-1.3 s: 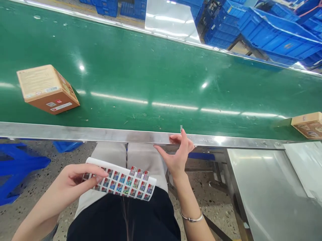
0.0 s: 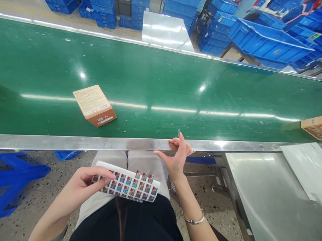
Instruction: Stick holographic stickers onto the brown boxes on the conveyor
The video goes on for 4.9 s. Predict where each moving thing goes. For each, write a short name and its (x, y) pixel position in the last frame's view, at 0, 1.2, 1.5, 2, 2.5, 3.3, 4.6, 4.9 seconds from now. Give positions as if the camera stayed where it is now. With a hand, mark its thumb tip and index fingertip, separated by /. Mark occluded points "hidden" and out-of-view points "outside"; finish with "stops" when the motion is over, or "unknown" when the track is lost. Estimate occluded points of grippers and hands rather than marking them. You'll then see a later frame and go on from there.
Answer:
sheet of holographic stickers: (127, 183) (145, 160) (155, 156) (156, 157) (163, 159) (140, 151) (106, 169) (131, 162)
brown box: (95, 106) (127, 109) (134, 111) (142, 111) (157, 112) (172, 97) stops
brown box: hidden outside outside outside outside outside (102, 112) (103, 111)
small holographic sticker: (180, 131) (144, 106) (146, 107) (156, 108) (165, 109) hidden hidden hidden
small holographic sticker: hidden hidden hidden hidden hidden hidden (109, 80) (126, 102)
left hand: (114, 179)/(114, 180) (137, 160)/(144, 160) (149, 155)/(151, 158) (158, 155)/(161, 158) (165, 155)/(166, 160) (131, 140)/(130, 150) (112, 164)/(121, 171) (122, 162)/(129, 161)
right hand: (156, 151)/(180, 132) (141, 101)/(145, 110) (143, 102)/(147, 111) (155, 104)/(158, 111) (169, 96)/(168, 104) (173, 130)/(166, 125) (112, 112)/(110, 84) (123, 98)/(128, 106)

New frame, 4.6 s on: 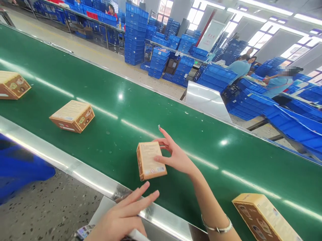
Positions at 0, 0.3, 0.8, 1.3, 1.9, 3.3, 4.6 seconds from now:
sheet of holographic stickers: (132, 235) (153, 232) (157, 240) outside outside (139, 223) outside
brown box: (151, 161) (157, 165) (169, 172) (183, 179) outside stops
brown box: (73, 116) (73, 116) (73, 116) (73, 116) (73, 116) (123, 161) (164, 184)
small holographic sticker: (159, 127) (169, 153) (177, 163) (186, 169) (186, 169) hidden hidden
small holographic sticker: hidden hidden hidden hidden hidden (150, 151) (175, 166)
left hand: (141, 233)/outside (143, 225)/(152, 229) (157, 239)/outside outside (160, 218)/(152, 234) (135, 215)/(138, 223) (166, 233)/(165, 237)
right hand: (153, 157)/(157, 128) (172, 153)/(169, 157) (176, 160)/(178, 170) (192, 159)/(197, 159) (209, 237)/(201, 227) (149, 148)/(150, 155) (187, 162)/(186, 161)

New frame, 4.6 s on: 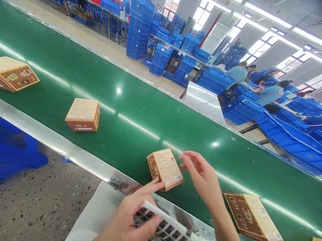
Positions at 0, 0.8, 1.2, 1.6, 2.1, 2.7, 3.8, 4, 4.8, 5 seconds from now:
sheet of holographic stickers: (161, 226) (142, 212) (109, 193) (111, 191) (125, 196) (141, 200) (161, 235) (155, 239) (153, 232) (153, 227)
brown box: (165, 169) (183, 182) stops
brown box: (83, 115) (83, 115) (113, 130) (122, 135) (131, 140) (142, 146) (199, 178) stops
small holographic sticker: hidden (171, 161) (131, 126) (134, 130) (144, 136) (158, 144) stops
left hand: (160, 216)/(159, 220) (129, 192)/(133, 192) (105, 173)/(104, 183) (112, 174)/(111, 183) (125, 185)/(126, 194) (135, 189)/(133, 199) (165, 215)/(160, 214) (169, 222)/(153, 216) (144, 219)/(139, 216) (142, 215)/(138, 230)
right hand: (183, 155)/(181, 155) (174, 168)/(168, 165) (128, 124)/(128, 126) (129, 125)/(130, 130) (139, 131)/(139, 137) (162, 136)/(165, 138) (163, 217)/(159, 217) (158, 226)/(160, 223) (171, 218)/(169, 223) (174, 220)/(173, 227)

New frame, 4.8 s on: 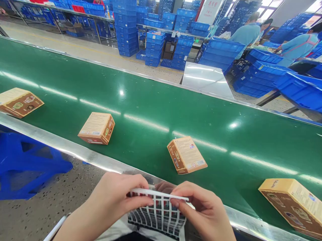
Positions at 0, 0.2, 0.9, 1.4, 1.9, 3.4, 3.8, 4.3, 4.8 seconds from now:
sheet of holographic stickers: (156, 211) (155, 206) (152, 214) (154, 213) (157, 209) (170, 207) (172, 212) (189, 218) (207, 235)
brown box: (97, 129) (97, 129) (97, 129) (97, 129) (97, 129) (97, 129) (97, 129) (97, 129) (224, 166)
small holographic sticker: hidden hidden hidden hidden hidden hidden hidden (218, 177) (222, 161)
left hand: (150, 202)/(144, 199) (145, 198)/(143, 210) (143, 195)/(138, 210) (144, 197)/(135, 207) (147, 199)/(147, 207) (154, 195)/(154, 188) (165, 191)/(161, 204) (180, 201)/(177, 209) (216, 225)/(204, 229)
right hand: (170, 197)/(170, 202) (172, 198)/(174, 205) (177, 196)/(176, 200) (165, 194)/(168, 202) (166, 198)/(165, 206) (186, 193)/(184, 204) (194, 197)/(191, 187) (223, 198)/(220, 203) (224, 159)/(221, 168)

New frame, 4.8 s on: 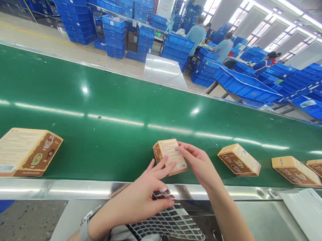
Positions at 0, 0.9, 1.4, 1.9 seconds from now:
sheet of holographic stickers: (169, 220) (169, 191) (139, 208) (103, 233)
brown box: (170, 157) (198, 167) stops
left hand: (176, 206)/(166, 215) (159, 180)/(151, 198) (140, 183)/(137, 204) (94, 226)/(103, 239)
right hand: (178, 147)/(179, 154) (194, 157)/(188, 156) (152, 181)/(146, 184) (129, 142)/(129, 131)

